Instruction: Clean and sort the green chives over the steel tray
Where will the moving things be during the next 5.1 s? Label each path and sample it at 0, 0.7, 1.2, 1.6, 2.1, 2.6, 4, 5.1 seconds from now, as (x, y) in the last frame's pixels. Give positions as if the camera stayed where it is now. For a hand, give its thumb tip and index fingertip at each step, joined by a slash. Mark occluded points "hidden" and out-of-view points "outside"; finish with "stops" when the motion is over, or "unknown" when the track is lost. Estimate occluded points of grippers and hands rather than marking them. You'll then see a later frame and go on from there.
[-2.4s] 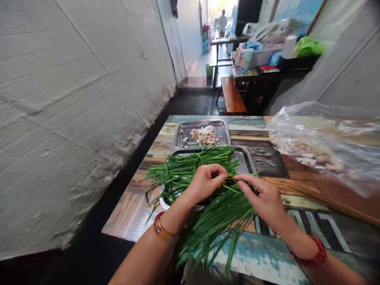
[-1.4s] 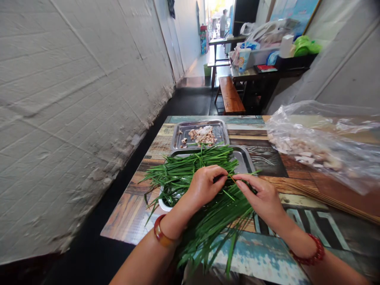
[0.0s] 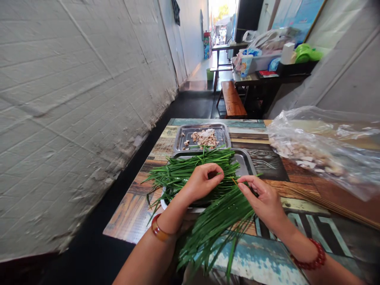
left hand: (223, 177)/(224, 181) (226, 179)/(230, 180) (226, 179)/(229, 180) (225, 178)/(230, 178) (226, 179)/(231, 178) (228, 180)/(230, 180) (233, 180)/(235, 177) (230, 183)/(233, 183)
right hand: (241, 184)/(237, 184) (241, 184)/(237, 183) (240, 184)/(237, 183) (240, 185)/(237, 184) (240, 184)/(237, 183) (240, 184)/(237, 183) (240, 185)/(235, 176) (240, 185)/(237, 185)

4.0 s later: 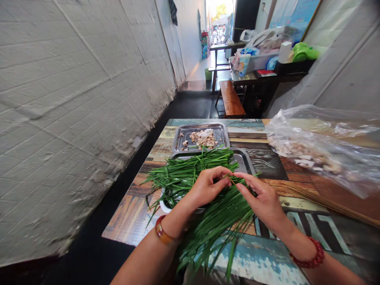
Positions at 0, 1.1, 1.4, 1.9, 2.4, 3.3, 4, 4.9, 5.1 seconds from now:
left hand: (232, 180)/(234, 177) (229, 183)/(232, 183) (217, 171)/(220, 171) (215, 172)/(215, 172) (214, 170)/(216, 171) (213, 168)/(220, 170) (216, 171)/(219, 173) (221, 174)/(224, 175) (221, 174)/(225, 174)
right hand: (239, 185)/(234, 176) (239, 185)/(236, 185) stops

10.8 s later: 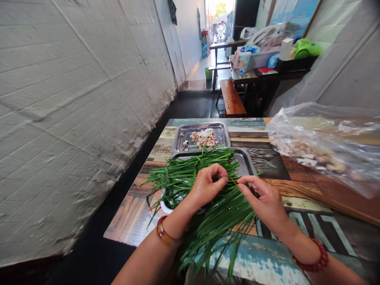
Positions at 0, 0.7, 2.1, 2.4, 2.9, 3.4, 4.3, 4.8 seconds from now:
skewered bunch of green chives: (222, 220) (222, 220) (222, 220) (222, 220) (222, 220) (222, 219) (201, 212) (209, 218)
left hand: (227, 179)/(226, 180) (226, 178)/(226, 181) (226, 179)/(226, 181) (227, 180)/(227, 182) (228, 180)/(229, 183) (229, 178)/(232, 181) (213, 173)/(207, 170) (195, 191)/(195, 174)
right hand: (240, 185)/(237, 184) (241, 184)/(238, 185) (241, 184)/(237, 185) (241, 184)/(238, 185) (240, 184)/(240, 175) (243, 183)/(237, 180) (256, 180)/(244, 168) (263, 175)/(247, 170)

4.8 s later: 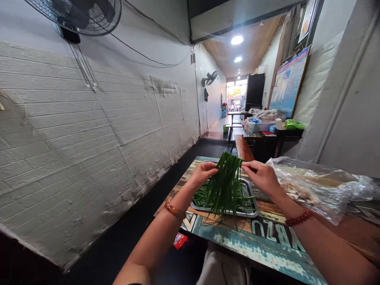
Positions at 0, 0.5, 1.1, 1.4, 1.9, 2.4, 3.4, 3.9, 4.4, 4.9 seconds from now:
skewered bunch of green chives: (226, 182) (229, 185) (223, 205) (224, 209) (226, 201) (241, 156) (203, 164) stops
left hand: (222, 171)/(221, 171) (223, 178)/(226, 164) (220, 178)/(230, 180) (221, 182)/(231, 182) (226, 197)/(228, 194) (197, 201)/(199, 200) (199, 205)/(204, 209) (200, 203)/(202, 207) (202, 204)/(203, 205) (214, 199)/(214, 200)
right hand: (243, 167)/(240, 169) (243, 168)/(240, 170) (238, 178)/(238, 182) (238, 179)/(238, 184) (245, 178)/(245, 181) (262, 157)/(263, 158) (213, 162)/(213, 162) (227, 179)/(226, 178) (284, 215)/(279, 207) (280, 212)/(276, 213)

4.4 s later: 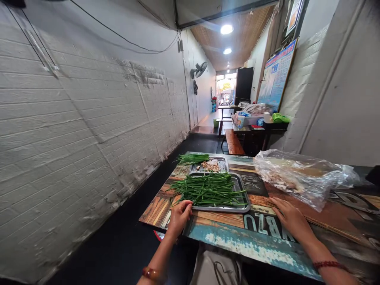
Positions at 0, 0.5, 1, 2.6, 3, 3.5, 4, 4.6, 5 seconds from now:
single bamboo skewer: hidden hidden hidden (202, 197) (225, 216) (255, 238) (257, 213) (255, 209) (258, 215)
left hand: (192, 204)/(194, 204) (204, 198)/(205, 199) (259, 210)/(262, 211) (177, 208)/(178, 212) (212, 215)/(211, 224) (217, 197)/(217, 196) (226, 194)/(226, 190) (220, 185)/(222, 179) (221, 186)/(222, 184)
right hand: (273, 206)/(268, 199) (269, 205)/(266, 205) (268, 213)/(264, 214) (289, 206)/(286, 205) (236, 221)/(230, 209) (237, 194)/(235, 193) (244, 181)/(244, 180) stops

